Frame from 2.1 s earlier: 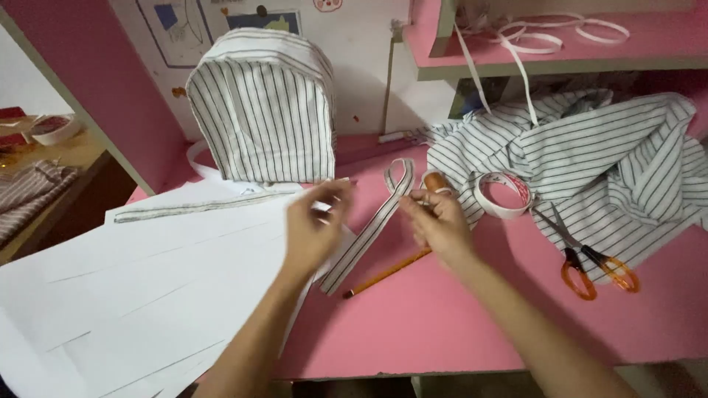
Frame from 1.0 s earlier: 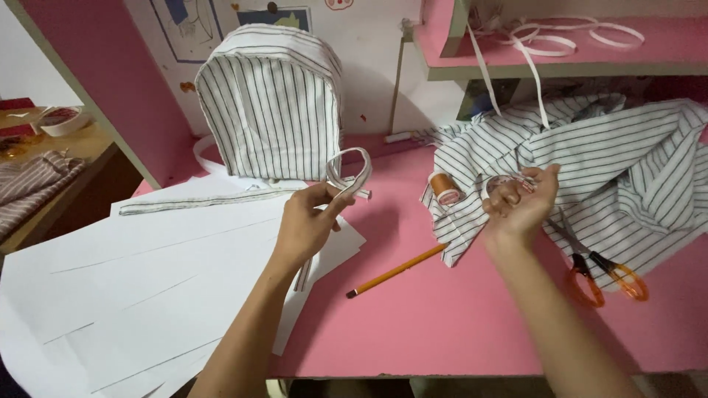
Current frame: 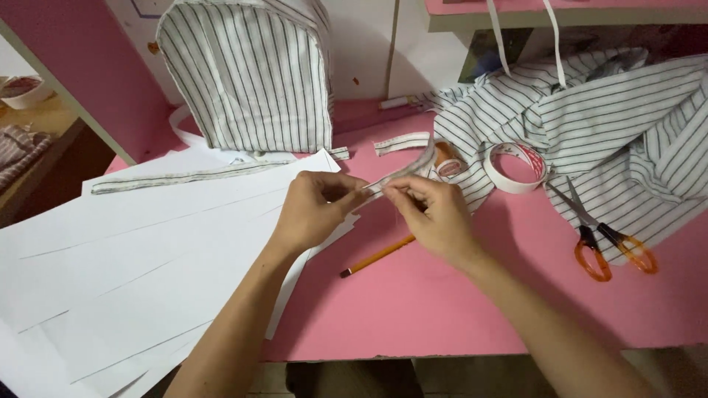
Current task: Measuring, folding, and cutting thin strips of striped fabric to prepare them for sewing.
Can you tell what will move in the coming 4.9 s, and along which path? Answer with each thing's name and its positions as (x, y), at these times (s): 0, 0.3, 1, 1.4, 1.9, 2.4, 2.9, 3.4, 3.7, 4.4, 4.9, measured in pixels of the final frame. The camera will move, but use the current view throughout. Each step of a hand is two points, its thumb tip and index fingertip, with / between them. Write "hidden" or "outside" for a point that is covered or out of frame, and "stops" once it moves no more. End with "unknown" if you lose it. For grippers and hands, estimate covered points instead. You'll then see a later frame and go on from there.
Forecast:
striped fabric strip: (378, 184) (376, 186) (377, 189) (377, 193) (387, 189) (393, 182) (369, 166) (390, 195) (399, 202) (193, 78) (125, 105)
sewing needle with thread: (383, 188) (382, 191) (381, 195) (381, 198) (382, 191) (381, 186) (426, 150) (387, 188) (484, 136) (579, 131) (645, 138)
left hand: (367, 192)/(372, 189) (367, 191)/(369, 187) (372, 194)/(374, 189) (368, 197)/(372, 192) (375, 196)/(378, 188) (377, 196)/(387, 194) (340, 163)/(351, 168) (383, 198)/(392, 198) (380, 214)/(386, 209) (189, 124)/(198, 113) (145, 130)/(133, 125)
right hand: (388, 193)/(377, 190) (392, 196)/(379, 197) (391, 195)/(376, 201) (390, 198)/(379, 204) (388, 197)/(381, 195) (395, 194)/(387, 199) (423, 160)/(424, 148) (392, 181)/(391, 190) (492, 131)/(488, 145) (579, 133)/(576, 132) (630, 141)/(627, 136)

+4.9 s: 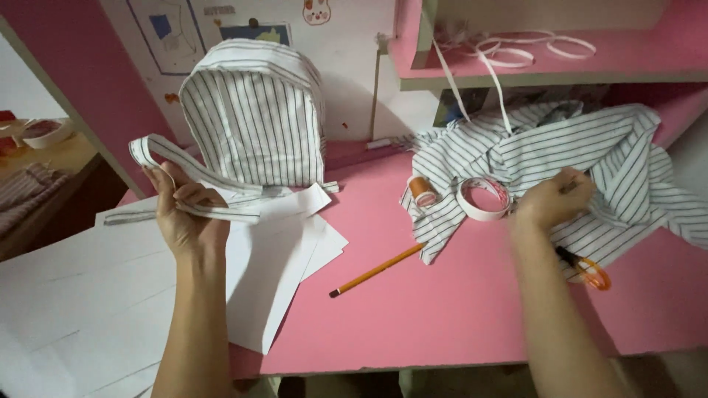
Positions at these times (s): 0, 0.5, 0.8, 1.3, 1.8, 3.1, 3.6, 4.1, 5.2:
striped fabric strip: (144, 149) (135, 153) (154, 142) (379, 217) (361, 205) (364, 197) (371, 199) (368, 215) (375, 212)
sewing needle with thread: (582, 174) (620, 191) (598, 185) (471, 162) (375, 204) (364, 211) (363, 214) hidden hidden
left hand: (160, 170)/(150, 166) (147, 173)/(144, 173) (154, 163)/(172, 149) (359, 238)/(361, 208) (348, 207)/(345, 207) (347, 210)/(354, 201) (360, 217)/(364, 214) (431, 117)/(420, 124) (490, 112)/(519, 104)
right hand: (570, 176)/(568, 172) (616, 187)/(609, 185) (583, 185)/(593, 177) (465, 171)/(464, 160) (379, 208)/(373, 203) (375, 215)/(365, 215) (366, 216)/(359, 215) (382, 205)/(380, 214) (406, 199)/(407, 215)

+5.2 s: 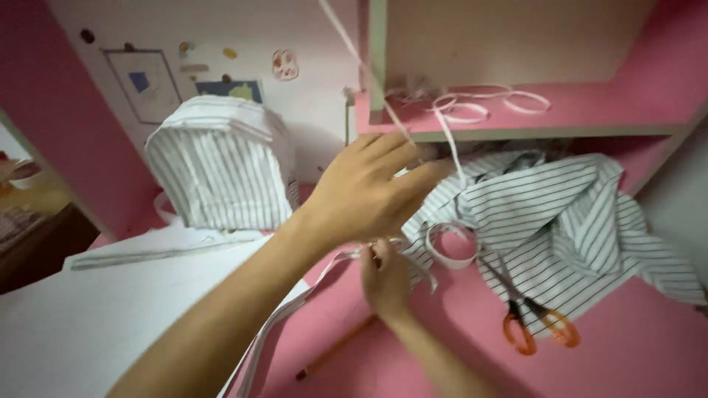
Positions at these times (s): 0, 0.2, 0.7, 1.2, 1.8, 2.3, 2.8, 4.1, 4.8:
striped fabric strip: (337, 259) (342, 255) (331, 250) (323, 252) (323, 254) (345, 258) (344, 244) (341, 258) (304, 215)
left hand: (423, 173)/(447, 167) (323, 288)/(326, 251) (314, 267)/(325, 257) (314, 266)/(324, 257) (315, 265)/(325, 255) (318, 268)/(329, 263) (328, 264)/(338, 256) (324, 266)/(327, 264) (283, 227)/(287, 229)
right hand: (368, 246)/(370, 261) (364, 243)/(364, 245) (339, 265)/(332, 268) (336, 272)/(322, 270) (337, 271)/(324, 268) (337, 275)/(333, 276) (347, 260)/(342, 273) (339, 268)/(341, 274) (356, 251)/(356, 249)

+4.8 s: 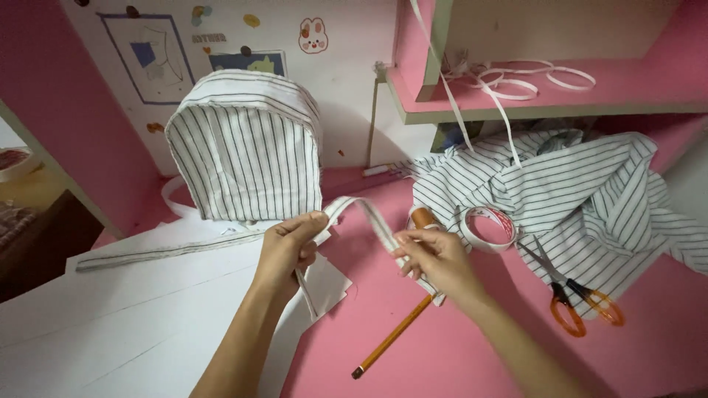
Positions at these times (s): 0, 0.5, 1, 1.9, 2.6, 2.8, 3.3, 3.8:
striped fabric strip: (345, 203) (389, 247) (385, 251) (328, 201) (387, 234) (393, 241) (401, 230) (392, 236)
sewing needle with thread: hidden (387, 251) (420, 230) (470, 198) (407, 236) (422, 229) (455, 202) (373, 260)
left hand: (327, 218)/(330, 219) (387, 258)/(387, 255) (375, 254)/(379, 264) (320, 218)/(321, 204) (374, 252)/(383, 249) (397, 290)/(395, 291) (385, 273)/(389, 271) (376, 265)/(384, 264)
right hand: (402, 240)/(398, 237) (388, 250)/(387, 249) (418, 265)/(408, 259) (462, 200)/(470, 198) (406, 239)/(407, 239) (418, 232)/(431, 235) (452, 206)/(467, 202) (370, 263)/(377, 255)

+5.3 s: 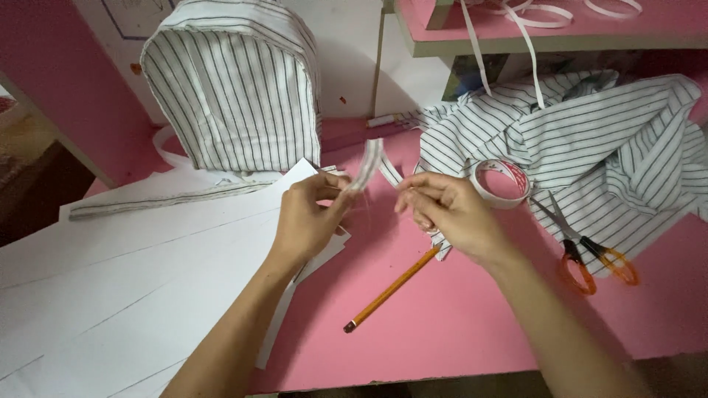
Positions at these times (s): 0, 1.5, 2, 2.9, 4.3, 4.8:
striped fabric strip: (367, 166) (387, 185) (387, 186) (381, 183) (389, 186) (395, 184)
sewing needle with thread: (399, 189) (384, 205) stops
left hand: (357, 191)/(353, 193) (375, 211)/(371, 198) (375, 210)/(371, 201) (376, 205)/(376, 198) (373, 207)/(369, 191) (372, 205)/(372, 207)
right hand: (408, 197)/(396, 187) (391, 204)/(382, 210) (391, 204)/(380, 210) (391, 207)/(381, 212) (392, 209)/(382, 208) (391, 206)/(379, 206)

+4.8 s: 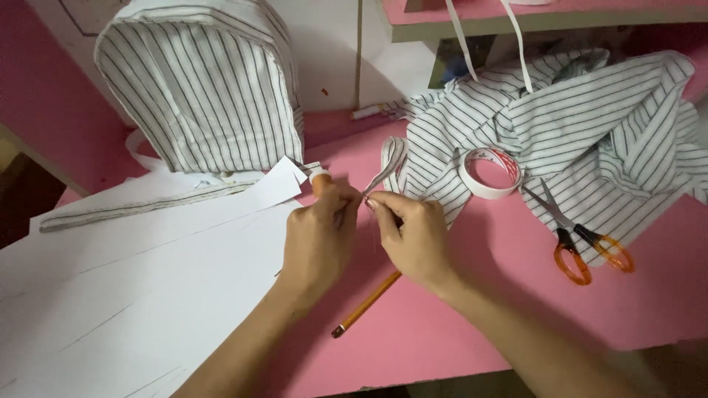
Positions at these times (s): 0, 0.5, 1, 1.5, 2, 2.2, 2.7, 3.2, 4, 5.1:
striped fabric strip: (378, 179) (390, 180) (388, 179) (383, 188) (361, 162) (368, 167) (381, 184) (384, 188) (371, 218) (169, 98)
sewing needle with thread: (365, 199) (369, 196) (363, 191) (363, 190) (397, 168) (394, 179) (367, 198) (394, 186) (459, 149) (588, 109)
left hand: (354, 203)/(354, 204) (354, 207)/(364, 203) (338, 188)/(351, 189) (342, 188)/(351, 190) (314, 177)/(324, 173) (324, 179)/(331, 182) (343, 190)/(353, 193) (333, 202)/(356, 192) (338, 212)/(343, 209) (178, 143)/(174, 137)
right hand: (375, 202)/(363, 203) (376, 199)/(365, 205) (367, 202)/(361, 211) (366, 195)/(358, 205) (400, 168)/(389, 178) (386, 181)/(383, 181) (374, 201)/(369, 200) (402, 186)/(393, 185) (461, 143)/(464, 157) (592, 111)/(582, 105)

